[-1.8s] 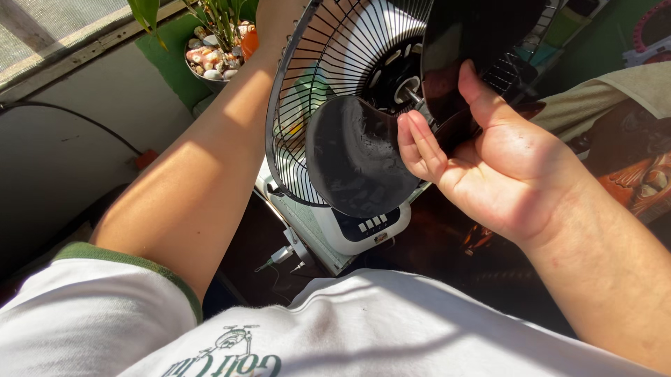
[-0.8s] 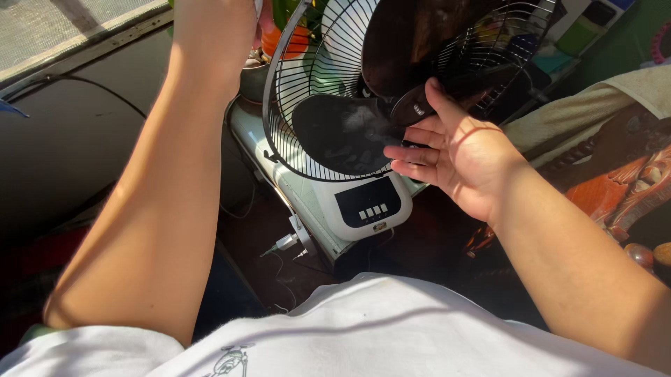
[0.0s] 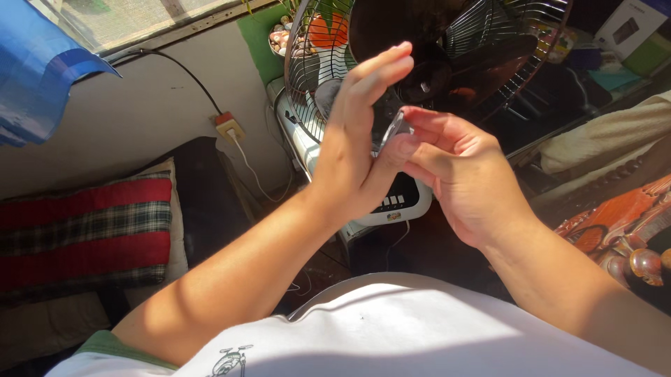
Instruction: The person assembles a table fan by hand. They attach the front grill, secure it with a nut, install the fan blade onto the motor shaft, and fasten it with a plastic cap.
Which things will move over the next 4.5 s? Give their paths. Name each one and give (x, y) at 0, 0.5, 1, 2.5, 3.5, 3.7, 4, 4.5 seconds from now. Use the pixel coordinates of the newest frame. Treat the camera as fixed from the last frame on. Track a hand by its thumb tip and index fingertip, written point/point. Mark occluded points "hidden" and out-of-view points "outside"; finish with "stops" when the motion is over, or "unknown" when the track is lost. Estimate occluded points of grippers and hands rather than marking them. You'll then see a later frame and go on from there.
white plastic blade cap: (394, 130) (440, 94) stops
table fan with black wire grill: (398, 96) (402, 119) stops
left hand: (418, 137)/(402, 77) (381, 44)/(362, 31) (383, 44)/(363, 34) (384, 47)/(362, 43) stops
right hand: (411, 138)/(413, 115) (429, 96)/(454, 94) (432, 101)/(471, 93) (448, 101)/(480, 89) (418, 103)/(472, 86) (441, 94)/(472, 96) (459, 90)/(470, 102) (464, 89)/(421, 120)

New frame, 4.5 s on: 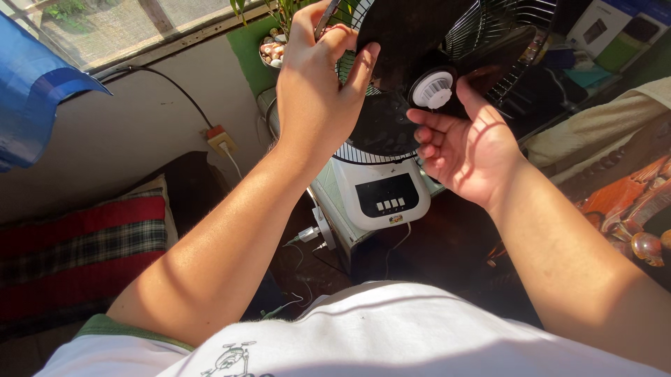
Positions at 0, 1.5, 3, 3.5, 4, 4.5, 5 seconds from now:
right hand: (454, 82)/(415, 115) (439, 74)/(424, 114) (448, 108)/(429, 106) (427, 111)/(451, 108) (442, 77)/(430, 113) (425, 99)/(450, 103) (422, 108)/(450, 105)

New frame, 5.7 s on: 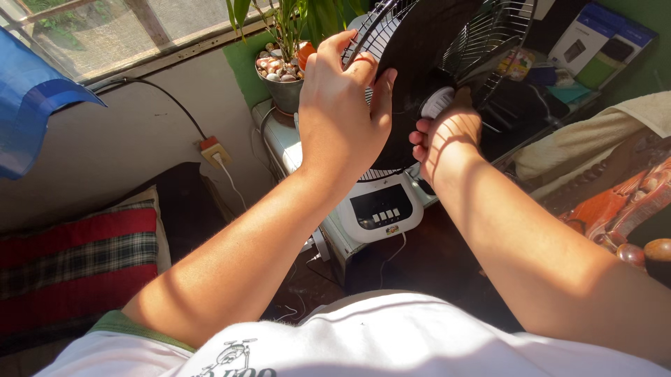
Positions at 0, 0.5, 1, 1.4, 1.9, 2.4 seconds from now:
black three-blade fan propeller: (428, 84) (432, 74) (430, 74) (412, 81) (405, 83) (393, 74)
white plastic blade cap: (437, 103) (445, 91) (444, 91) (423, 97) (414, 102) (397, 93)
table fan with black wire grill: (398, 126) (412, 115) (412, 116) (393, 121) (389, 121) (389, 105)
left hand: (387, 75)/(373, 65) (400, 73)/(391, 57) (401, 73)/(389, 59) (367, 54)/(348, 57) (344, 55)/(325, 59) (390, 153)/(389, 132)
right hand: (469, 86)/(437, 109) (471, 72)/(475, 64) (465, 74)/(470, 63) (434, 82)/(446, 83) (415, 118)/(424, 97) (450, 171)/(447, 157)

